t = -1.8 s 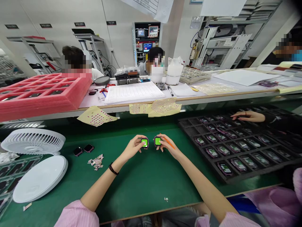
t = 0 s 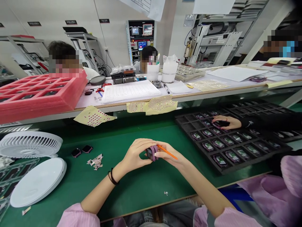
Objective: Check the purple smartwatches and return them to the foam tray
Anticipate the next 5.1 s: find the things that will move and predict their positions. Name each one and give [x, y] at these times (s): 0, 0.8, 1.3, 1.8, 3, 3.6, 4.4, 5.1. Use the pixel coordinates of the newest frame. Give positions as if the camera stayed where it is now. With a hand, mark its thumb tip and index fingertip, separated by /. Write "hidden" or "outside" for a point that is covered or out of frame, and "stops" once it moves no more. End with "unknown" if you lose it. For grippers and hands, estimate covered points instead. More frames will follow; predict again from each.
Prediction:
orange stick tool: [167, 152] [185, 148] [186, 160] [171, 144] [185, 150] [186, 152] [193, 160] hidden
black foam tray of watches: [223, 139] [223, 139] [223, 139] [223, 139] [223, 139] [223, 139] [223, 139] [184, 145]
left hand: [152, 157]/[157, 145] [150, 155]/[153, 141] [151, 156]/[154, 141] [151, 156]/[154, 142] [152, 158]/[155, 143] [154, 160]/[156, 145] [153, 159]/[156, 145] [161, 158]/[159, 146]
right hand: [154, 155]/[147, 146] [181, 138]/[163, 137] [178, 149]/[163, 157] [165, 141]/[162, 132] [170, 147]/[164, 152] [169, 147]/[162, 156] [174, 151]/[165, 157] [217, 126]/[217, 125]

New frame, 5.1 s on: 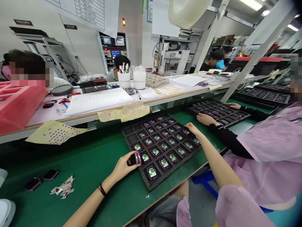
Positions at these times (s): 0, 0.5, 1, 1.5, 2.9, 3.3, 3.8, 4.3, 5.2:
purple smartwatch: [134, 159] [129, 164] [96, 184] [85, 192] [90, 197] [95, 206] [94, 204] [93, 209] outside
purple smartwatch: [139, 158] [134, 162] [102, 182] [93, 185] [109, 184] [113, 191] [112, 190] [112, 192] [90, 216]
orange stick tool: hidden hidden [176, 144] [171, 154] [141, 197] [149, 209] [145, 206] [152, 197] outside
black foam tray of watches: [162, 145] [160, 147] [141, 162] [135, 165] [137, 162] stops
left hand: [140, 163]/[137, 152] [135, 169]/[134, 156] [102, 190]/[104, 175] [96, 193]/[92, 177] [113, 194]/[107, 172] [117, 203]/[112, 178] [114, 201]/[111, 177] [110, 200]/[109, 179] outside/[93, 201]
right hand: [184, 124]/[184, 123] [181, 129]/[185, 129] [171, 143]/[175, 142] [161, 151]/[161, 148] [127, 175]/[120, 195] [131, 183]/[121, 207] [129, 180]/[119, 202] [136, 173]/[129, 185] [89, 224]/[117, 218]

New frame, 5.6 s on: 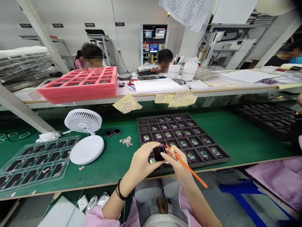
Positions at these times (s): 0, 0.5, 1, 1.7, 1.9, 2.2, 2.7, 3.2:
purple smartwatch: [158, 153] [161, 143] [143, 121] stops
purple smartwatch: [163, 150] [172, 144] [152, 118] stops
orange stick tool: [186, 166] [193, 147] [156, 117] [188, 121] [204, 124] [203, 127] [205, 127] [198, 119]
left hand: [164, 161]/[161, 146] [168, 150]/[163, 137] [145, 122]/[145, 116] [150, 123]/[149, 118] [149, 123]/[148, 118] [145, 123]/[145, 119] [171, 126]/[174, 122] [144, 127]/[146, 129]
right hand: [162, 153]/[175, 159] [175, 140]/[183, 145] [149, 115]/[155, 115] [181, 119]/[186, 120] [197, 120]/[201, 123] [196, 122]/[199, 125] [199, 122]/[201, 126] [191, 115]/[194, 118]

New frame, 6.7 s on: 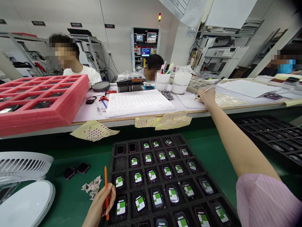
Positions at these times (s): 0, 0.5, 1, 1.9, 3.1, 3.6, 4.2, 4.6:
orange stick tool: [107, 192] [107, 193] [106, 193] [119, 186] [159, 139] [157, 140] [158, 143] [161, 142]
ballpoint pen: [208, 89] hidden hidden [181, 102] stops
left hand: [113, 183]/[115, 195] [113, 183]/[114, 196] [112, 183]/[115, 195] [123, 191]/[127, 203] [147, 150]/[146, 144] [144, 150]/[143, 141] [147, 153]/[142, 143] [148, 154]/[142, 142]

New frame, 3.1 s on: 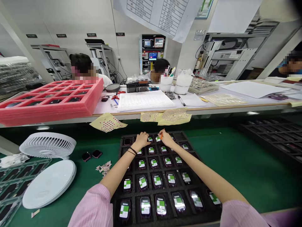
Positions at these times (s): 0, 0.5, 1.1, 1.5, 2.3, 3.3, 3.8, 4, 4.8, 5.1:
orange stick tool: [161, 134] [160, 135] [160, 138] [163, 136] [170, 144] [169, 138] [170, 144] [170, 144] [168, 133] [175, 130]
purple smartwatch: [159, 139] [158, 139] [159, 138] [160, 137] [162, 145] [163, 140] [162, 144] [161, 145] [160, 134] [168, 132]
left hand: [150, 143]/[149, 138] [148, 142]/[147, 135] [150, 143]/[146, 135] [151, 143]/[146, 134] [152, 142]/[150, 135] [148, 135]/[150, 133] [154, 142]/[153, 138] [153, 140]/[153, 138] [150, 137]/[151, 134] [146, 149]/[150, 131]
right hand: [158, 135]/[158, 135] [157, 138]/[158, 135] [158, 144]/[156, 136] [159, 141]/[157, 135] [161, 152]/[159, 139] [160, 145]/[160, 136] [164, 144]/[160, 139] [163, 145]/[159, 140] [162, 133]/[158, 129] [168, 140]/[164, 127]

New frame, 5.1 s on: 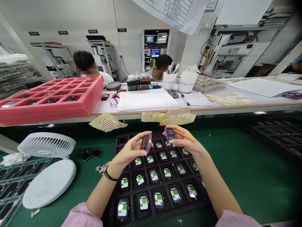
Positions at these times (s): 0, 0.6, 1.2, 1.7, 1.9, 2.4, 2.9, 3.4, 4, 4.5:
orange stick tool: [178, 132] [173, 136] [169, 138] stops
purple smartwatch: [170, 134] [164, 137] [160, 139] [160, 138] [161, 140] [160, 139] [164, 142] [162, 140] stops
left hand: [147, 154]/[151, 133] [151, 143]/[151, 134] [150, 139]/[151, 135] [150, 139]/[152, 135] [150, 139]/[152, 135] [152, 144]/[151, 135] [151, 139]/[152, 140] [152, 144]/[152, 136] [152, 141]/[152, 138] [152, 141]/[152, 138]
right hand: [170, 143]/[166, 129] [164, 143]/[161, 133] [161, 140]/[157, 135] [160, 143]/[157, 134] [161, 139]/[158, 134] [160, 142]/[158, 134] [161, 137]/[159, 137] [160, 143]/[159, 136] [161, 139]/[157, 136] [161, 139]/[158, 135]

